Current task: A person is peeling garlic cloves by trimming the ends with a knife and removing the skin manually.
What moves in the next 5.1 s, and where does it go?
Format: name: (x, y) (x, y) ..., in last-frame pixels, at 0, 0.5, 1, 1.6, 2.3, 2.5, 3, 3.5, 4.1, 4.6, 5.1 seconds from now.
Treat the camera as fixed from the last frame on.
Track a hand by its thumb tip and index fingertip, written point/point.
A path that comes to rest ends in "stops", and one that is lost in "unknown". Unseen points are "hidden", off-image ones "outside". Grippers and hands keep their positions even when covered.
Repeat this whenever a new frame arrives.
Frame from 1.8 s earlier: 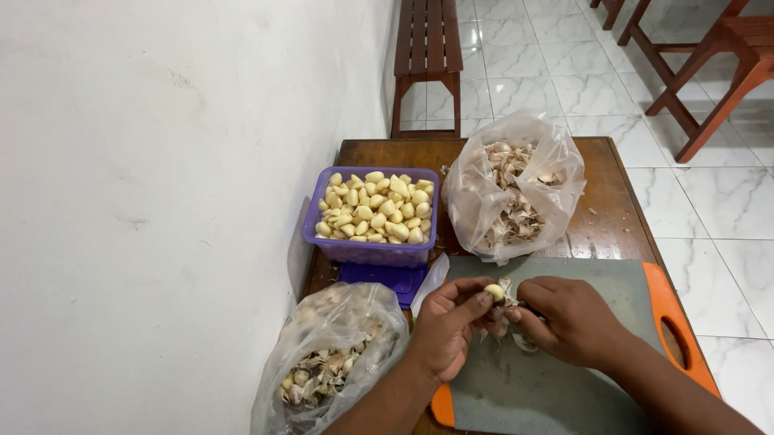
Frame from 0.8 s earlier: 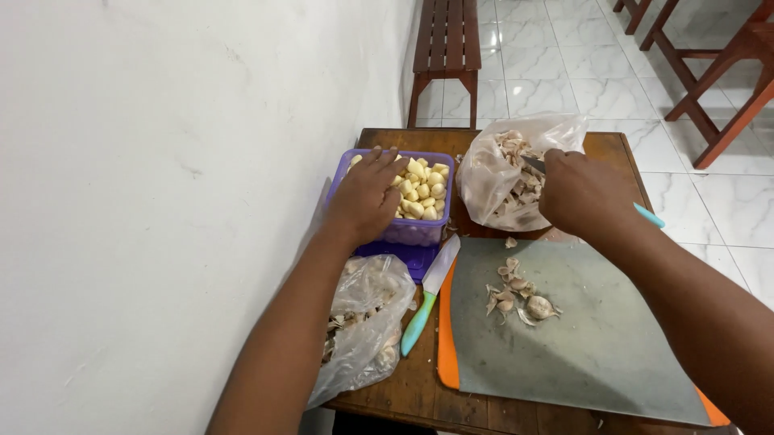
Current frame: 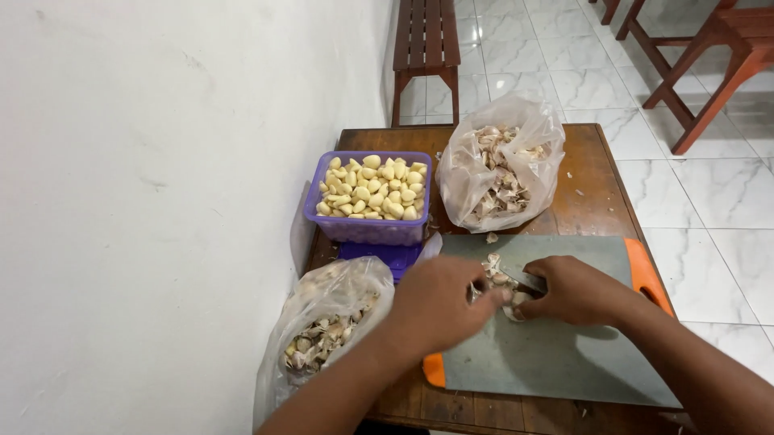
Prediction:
small knife with turquoise handle: (530, 286) (540, 271) (542, 300) (527, 269) (521, 296) (523, 298) (526, 280) (556, 150) (560, 138) (534, 150) (522, 263)
plump garlic clove: (518, 304) (512, 278) (512, 302) (491, 279) (499, 301) (498, 304) (462, 258) (478, 268) (478, 276) (471, 262) (488, 270)
left hand: (509, 291)/(480, 298) (511, 276)/(505, 278) (507, 298)/(506, 303) (483, 281)/(495, 266) (491, 293)/(506, 287) (491, 293)/(506, 295) (457, 255)/(463, 250) (481, 272)/(482, 257) (485, 285)/(486, 264) (470, 266)/(473, 250) (476, 271)/(487, 253)
right hand: (518, 313)/(548, 298) (499, 299)/(512, 283) (505, 317)/(510, 302) (531, 266)/(521, 286) (510, 303)/(525, 311) (510, 303)/(530, 314) (517, 280)/(531, 293) (507, 153)/(531, 155) (509, 168)/(557, 156) (525, 163)/(535, 172) (490, 282)/(495, 267)

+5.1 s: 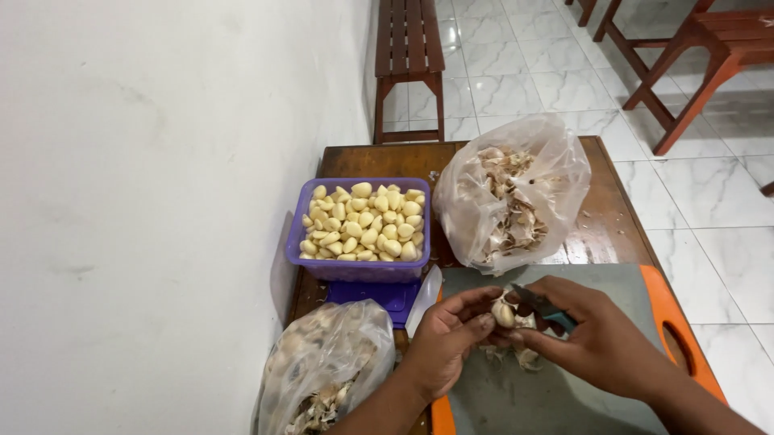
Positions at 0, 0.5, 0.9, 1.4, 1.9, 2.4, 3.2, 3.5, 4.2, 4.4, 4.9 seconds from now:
small knife with turquoise handle: (547, 311) (538, 314) (530, 311) (521, 314) (520, 317) (535, 321) (560, 214) (528, 155) (515, 280) (522, 312) (523, 316)
plump garlic clove: (503, 313) (490, 305) (489, 309) (493, 319) (494, 321) (493, 316) (483, 308) (481, 305) (482, 299) (482, 305) (484, 307)
left hand: (491, 317)/(499, 292) (483, 315)/(478, 290) (480, 308)/(489, 288) (489, 315)/(498, 300) (490, 318)/(499, 301) (483, 308)/(493, 298) (493, 316)/(487, 295) (489, 311)/(484, 293) (484, 311)/(475, 292) (486, 313)/(471, 296) (480, 309)/(470, 298)
right hand: (511, 333)/(514, 314) (503, 324)/(506, 312) (507, 323)/(514, 317) (510, 322)/(523, 322) (509, 324)/(525, 327) (503, 335)/(523, 336) (517, 209)/(549, 237) (517, 172)/(541, 182) (499, 312)/(510, 306) (494, 324)/(506, 332) (507, 319)/(509, 324)

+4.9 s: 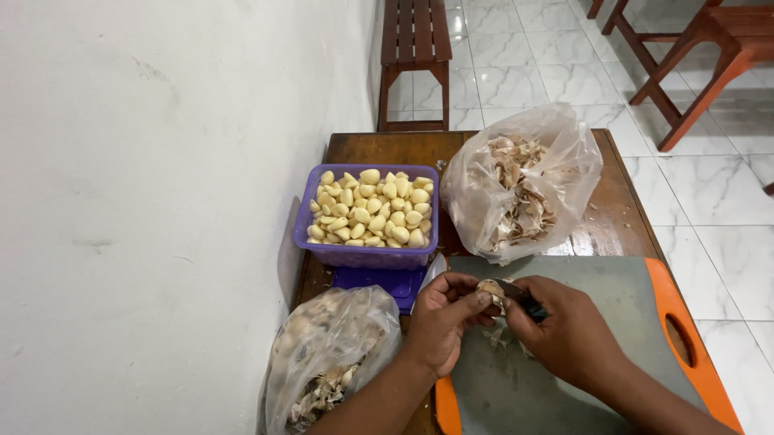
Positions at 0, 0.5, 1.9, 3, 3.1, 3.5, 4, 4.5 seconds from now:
small knife with turquoise handle: (528, 303) (540, 303) (538, 304) (562, 290) (552, 299) (543, 314) (542, 319) (571, 304)
plump garlic clove: (490, 294) (496, 297) (497, 301) (503, 309) (507, 312) (508, 313) (510, 320) (495, 302)
small garlic clove: hidden hidden hidden (527, 297) (528, 294) (531, 280) stops
left hand: (485, 295)/(476, 285) (491, 305)/(482, 272) (500, 312)/(486, 256) (520, 327)/(512, 295) (522, 329)/(516, 298) (518, 331)/(513, 301) (518, 336)/(518, 310) (509, 313)/(502, 289)
right hand: (512, 306)/(514, 311) (518, 303)/(514, 299) (523, 308)/(516, 299) (537, 316)/(538, 302) (527, 316)/(534, 310) (518, 320)/(515, 317) (521, 325)/(548, 336) (546, 310)/(556, 323)

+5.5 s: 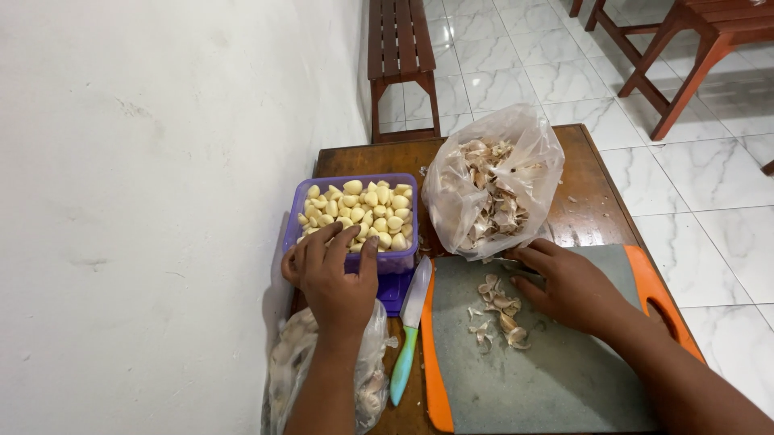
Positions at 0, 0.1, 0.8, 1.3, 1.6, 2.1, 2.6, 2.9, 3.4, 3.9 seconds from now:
small knife with turquoise handle: (530, 271) (528, 268) (526, 307) (547, 198) (500, 155) (502, 281) (507, 306) (539, 261) (549, 151) (489, 281)
small garlic clove: hidden hidden (482, 312) (460, 285) (461, 285) (474, 294) (484, 306) (436, 270) (455, 286) (454, 283)
left hand: (373, 236)/(358, 232) (379, 239)/(362, 234) (494, 326)/(479, 312) (454, 291)/(465, 268) (456, 293)/(455, 279) (465, 301)/(474, 278) (479, 314)/(487, 297) (428, 274)/(437, 258) (445, 284)/(455, 268) (448, 285)/(454, 273)
right hand: (514, 279)/(506, 255) (515, 275)/(512, 255) (492, 312)/(503, 324) (514, 210)/(525, 201) (498, 174)/(502, 172) (491, 294)/(512, 304) (493, 313)/(514, 323) (528, 264)/(551, 286) (520, 163)/(505, 152) (472, 295)/(471, 287)

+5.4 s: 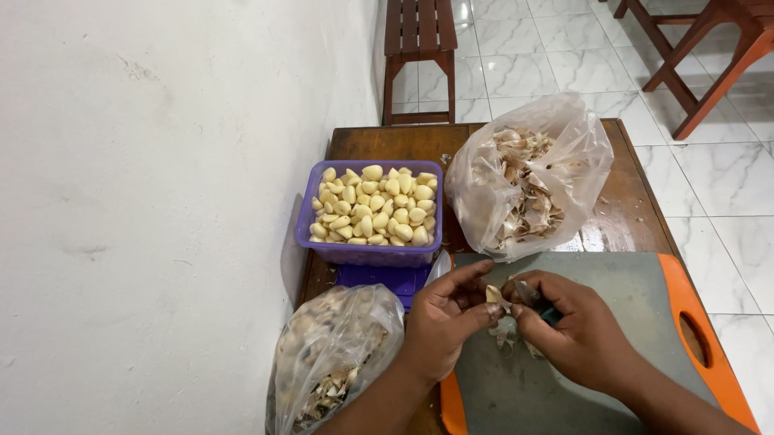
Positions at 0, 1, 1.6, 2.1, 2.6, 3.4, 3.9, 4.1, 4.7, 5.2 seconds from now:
small knife with turquoise handle: (541, 304) (581, 292) (541, 301) (539, 312) (566, 307) (554, 293) (530, 303) (529, 303) (573, 296) (539, 295)
small garlic clove: (495, 297) (488, 288) (507, 303) (515, 324) (490, 289) (500, 300) (505, 304) (506, 306) (448, 265) hidden
left hand: (497, 310)/(491, 266) (488, 298)/(494, 272) (502, 317)/(502, 278) (514, 339)/(523, 301) (486, 299)/(490, 270) (496, 304)/(496, 264) (500, 309)/(500, 269) (501, 311)/(500, 273) (454, 276)/(460, 252) (373, 223)/(363, 197)
right hand: (516, 304)/(505, 302) (563, 306)/(559, 309) (523, 307)/(537, 322) (523, 320)/(540, 344) (544, 318)/(591, 330) (525, 310)/(554, 314) (513, 318)/(537, 318) (511, 319)/(538, 323) (557, 311)/(587, 313) (530, 310)/(532, 301)

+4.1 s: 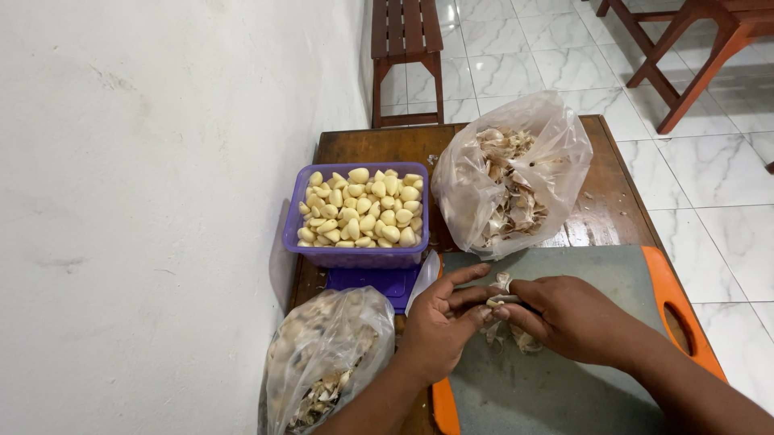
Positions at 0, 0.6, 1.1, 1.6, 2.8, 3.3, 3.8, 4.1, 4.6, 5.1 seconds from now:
small knife with turquoise handle: (518, 298) (560, 290) (526, 290) (538, 275) (539, 273) (543, 273) (540, 271) (538, 274) (540, 274) (557, 266)
small garlic clove: (495, 302) (434, 263) hidden hidden hidden hidden hidden hidden hidden hidden
left hand: (490, 307)/(488, 270) (441, 274)/(445, 250) (360, 225)/(349, 199) (388, 237)/(372, 226) (425, 263)/(378, 233) (404, 247)/(369, 203) (364, 235)/(369, 213) (382, 222)/(368, 199) (369, 215)/(362, 195) (439, 259)/(451, 247)
right hand: (501, 314)/(527, 318) (545, 305)/(574, 306) (519, 305)/(520, 296) (524, 293)/(522, 283) (522, 283)/(524, 279) (521, 280)/(520, 274) (522, 279)/(518, 269) (522, 283)/(519, 275) (523, 282)/(520, 275) (530, 272)/(522, 260)

